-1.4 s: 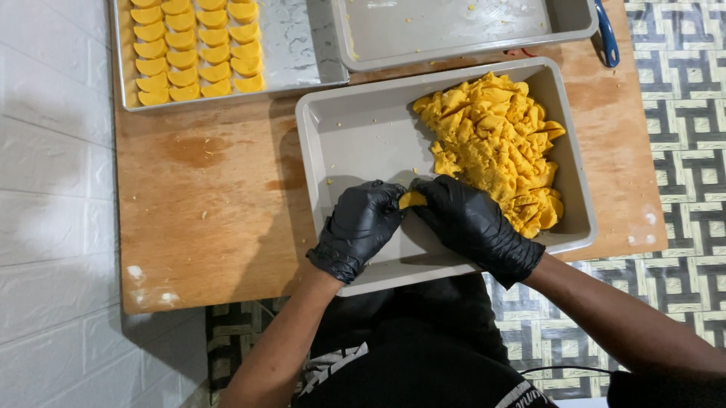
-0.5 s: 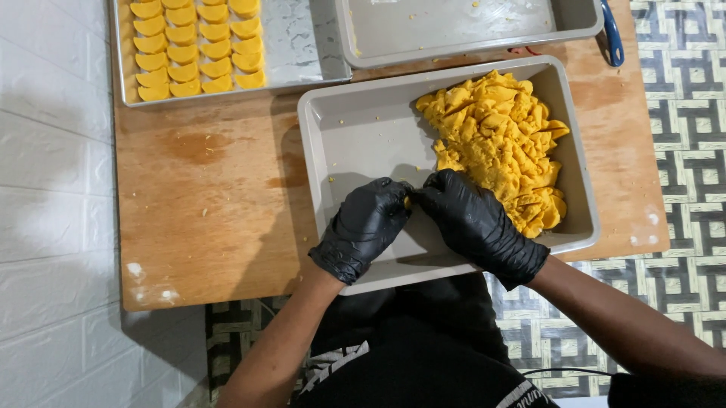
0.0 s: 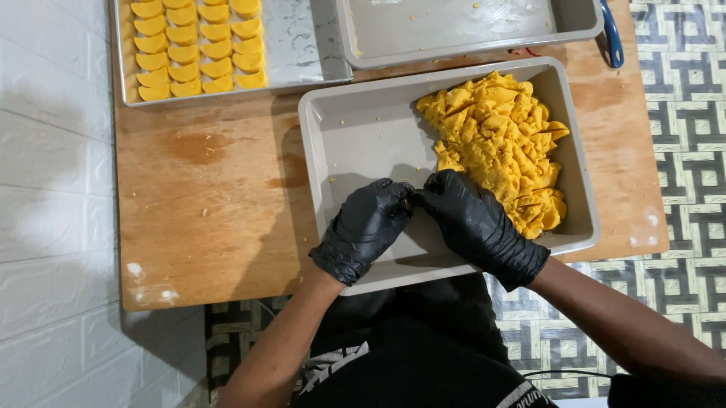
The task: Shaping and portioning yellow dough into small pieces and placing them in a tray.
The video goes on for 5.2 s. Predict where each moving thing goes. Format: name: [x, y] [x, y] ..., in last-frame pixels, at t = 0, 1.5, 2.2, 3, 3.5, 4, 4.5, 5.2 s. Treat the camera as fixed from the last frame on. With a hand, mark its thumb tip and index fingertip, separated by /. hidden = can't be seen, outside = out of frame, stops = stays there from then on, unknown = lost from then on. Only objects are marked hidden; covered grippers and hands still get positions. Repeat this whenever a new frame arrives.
yellow dough crescent: [407, 203] [410, 198] [410, 200] [409, 202] [414, 209] [385, 198] outside outside
small metal crescent cutter: hidden [411, 194] [414, 192] [383, 159] [383, 158] [343, 151] [271, 177] [275, 179]
left hand: [411, 209]/[413, 188] [413, 203]/[414, 187] [420, 197]/[414, 173] [372, 162]/[371, 159] [376, 160]/[374, 155] [333, 156]/[336, 150] [258, 188]/[270, 182] [259, 185]/[267, 176]
right hand: [421, 202]/[415, 192] [419, 201]/[416, 194] [420, 202]/[413, 195] [407, 212]/[403, 186] [403, 224]/[406, 196] [370, 210]/[371, 200] outside outside

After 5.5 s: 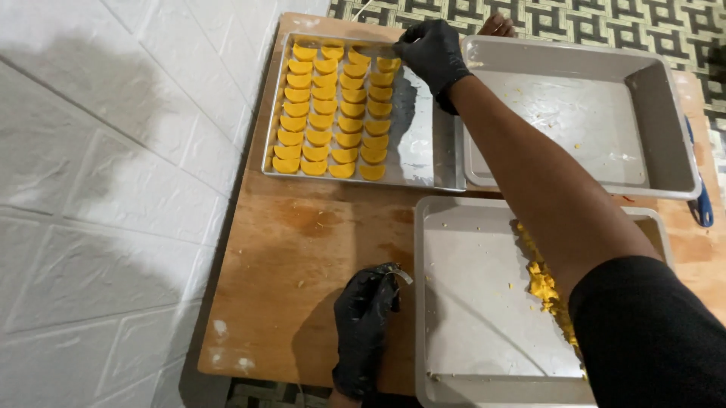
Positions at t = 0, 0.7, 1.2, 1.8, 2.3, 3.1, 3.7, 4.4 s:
small metal crescent cutter: [402, 274] [521, 312] [508, 300] [515, 292] [516, 292] [512, 301] [510, 304] [508, 307]
small yellow dough piece: hidden hidden hidden [532, 314] [527, 293] [527, 306] [523, 309] [519, 312]
left hand: [389, 281]/[395, 273] [521, 311]/[517, 302] [505, 295]/[502, 283] [512, 290]/[510, 282] [510, 289]/[504, 284] [501, 315]/[505, 293] [508, 314]/[506, 299] [508, 315]/[506, 304]
right hand: [393, 46]/[400, 48] [575, 311]/[566, 294] [553, 303]/[552, 303] [547, 321]/[543, 304] [532, 296]/[536, 292] [543, 307]/[537, 295] [518, 323]/[517, 314] [545, 319]/[543, 308]

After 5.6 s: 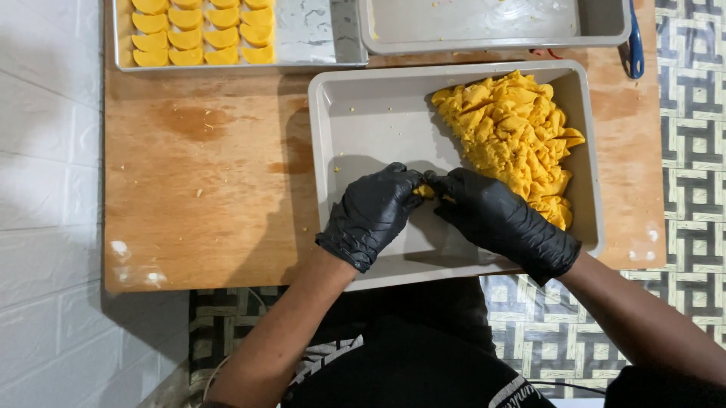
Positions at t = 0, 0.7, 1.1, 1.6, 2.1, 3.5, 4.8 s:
small yellow dough piece: [424, 192] [419, 194] [410, 196] [413, 192] [417, 193] [413, 196] [406, 198]
left hand: [422, 195]/[420, 178] [419, 200]/[415, 176] [424, 202]/[418, 181] [412, 201]/[408, 193] [418, 199]/[409, 194] [412, 199]/[406, 186] [418, 198]/[406, 173]
right hand: [433, 205]/[433, 188] [429, 190]/[432, 180] [433, 203]/[430, 199] [417, 199]/[421, 181] [431, 198]/[431, 183] [436, 198]/[433, 195] [408, 198]/[407, 193]

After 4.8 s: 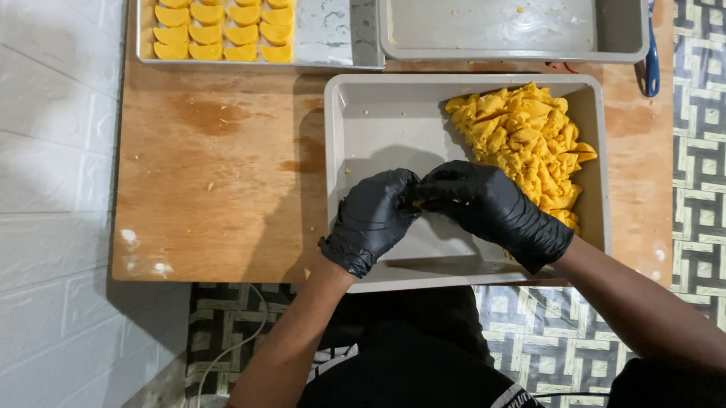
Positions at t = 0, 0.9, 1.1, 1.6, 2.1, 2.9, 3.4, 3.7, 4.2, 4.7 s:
small yellow dough piece: [416, 203] [433, 201] [433, 200] [416, 203] hidden hidden [433, 201] [439, 201] [424, 205] [428, 204]
left hand: [428, 203]/[417, 178] [425, 205]/[425, 185] [421, 212]/[421, 200] [413, 209]/[405, 189] [420, 215]/[407, 191] [420, 218]/[413, 190] [455, 242]/[415, 195] [458, 244]/[423, 192] [442, 230]/[405, 173] [426, 242]/[414, 196]
right hand: [419, 203]/[418, 198] [471, 202]/[467, 189] [461, 201]/[458, 194] [424, 204]/[420, 195] [417, 206]/[421, 183] [440, 222]/[433, 198] [438, 217]/[439, 190] [436, 216]/[439, 194] [435, 217]/[430, 198] [444, 227]/[436, 201]

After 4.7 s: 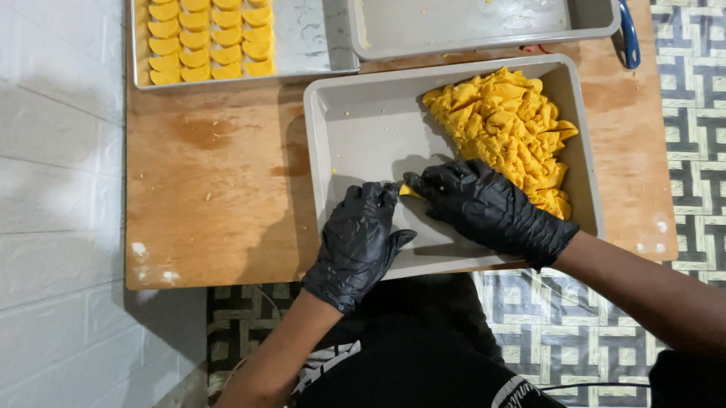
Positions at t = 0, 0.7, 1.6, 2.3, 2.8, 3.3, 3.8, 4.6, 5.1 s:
left hand: [412, 229]/[395, 185] [412, 236]/[390, 196] [407, 224]/[387, 186] [396, 209]/[389, 158] [417, 200]/[425, 172] [408, 196]/[413, 184] [414, 197]/[416, 184] [414, 197]/[409, 191] [410, 196]/[407, 161]
right hand: [426, 212]/[416, 187] [423, 218]/[410, 195] [422, 219]/[406, 191] [420, 219]/[405, 193] [431, 217]/[432, 188] [407, 208]/[424, 181] [441, 205]/[427, 190] [435, 216]/[425, 175] [430, 225]/[413, 190]

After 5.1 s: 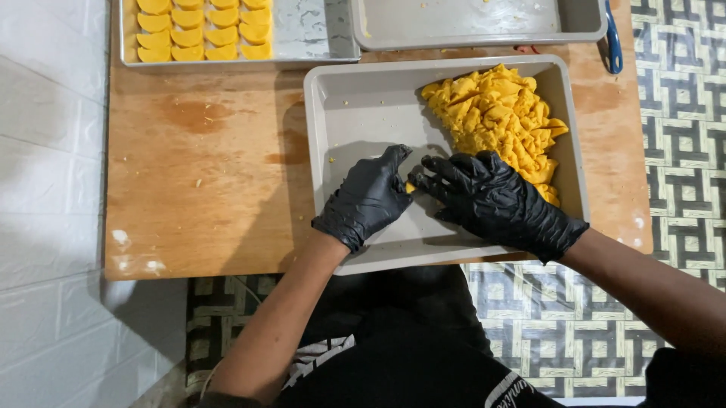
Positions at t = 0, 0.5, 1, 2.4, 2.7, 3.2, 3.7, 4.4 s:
left hand: [411, 189]/[409, 154] [418, 189]/[420, 163] [417, 189]/[414, 163] [410, 194]/[407, 146] [413, 195]/[411, 162] [418, 194]/[416, 164] [419, 192]/[415, 164] [417, 193]/[411, 171]
right hand: [433, 217]/[417, 182] [433, 189]/[427, 170] [441, 214]/[430, 189] [439, 208]/[422, 169] [435, 203]/[438, 154] [437, 190]/[452, 193] [447, 195]/[443, 184] [435, 193]/[431, 161]

